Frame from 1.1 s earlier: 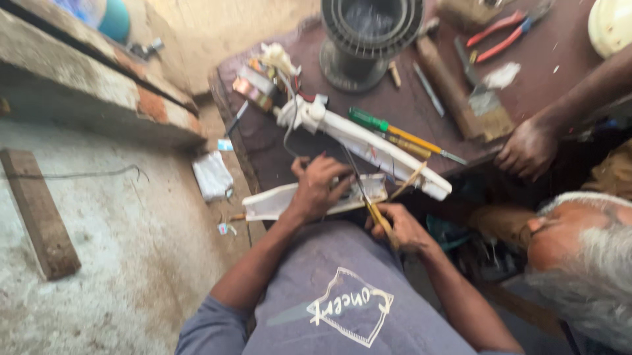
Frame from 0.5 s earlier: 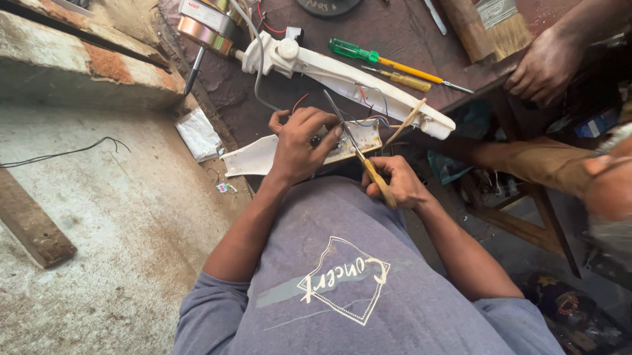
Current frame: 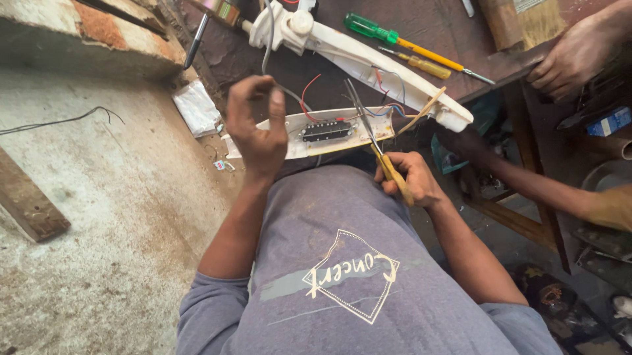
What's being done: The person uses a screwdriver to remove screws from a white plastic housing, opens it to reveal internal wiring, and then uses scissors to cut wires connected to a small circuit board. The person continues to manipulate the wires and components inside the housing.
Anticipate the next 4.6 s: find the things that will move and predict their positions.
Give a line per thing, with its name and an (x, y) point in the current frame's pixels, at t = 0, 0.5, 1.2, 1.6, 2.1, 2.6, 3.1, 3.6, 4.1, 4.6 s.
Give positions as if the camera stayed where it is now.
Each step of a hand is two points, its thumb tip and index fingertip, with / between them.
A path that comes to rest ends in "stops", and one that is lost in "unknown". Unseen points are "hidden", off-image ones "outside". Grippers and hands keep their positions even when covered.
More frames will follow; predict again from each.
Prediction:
yellow-handled scissors: (377, 150) (377, 154) (492, 46) (439, 40) (445, 40) stops
white plastic housing cover with switch block: (310, 134) (302, 133) (287, 120) (279, 124) (285, 127) (294, 141) stops
white fan stand arm with motor and wires: (355, 57) (355, 57) (355, 57) (355, 57) (355, 57) (355, 57) (334, 55) (339, 65) (341, 65) (349, 69)
left hand: (279, 93)/(269, 81) (327, 125)/(307, 91) (317, 131)/(310, 78) (317, 133)/(321, 104) (325, 91)/(316, 62) (352, 88)/(356, 75) (346, 113)/(348, 102) (278, 47)/(247, 20) (279, 35)/(255, 38) (282, 39)/(258, 34)
right hand: (380, 189)/(382, 180) (383, 200)/(385, 184) (474, 78)/(491, 68) (408, 69)/(420, 50) (389, 82)/(390, 77) (403, 90)/(400, 94) (348, 82)/(349, 72) (343, 94)/(346, 85) (368, 108)/(371, 98) (384, 120)/(384, 112)

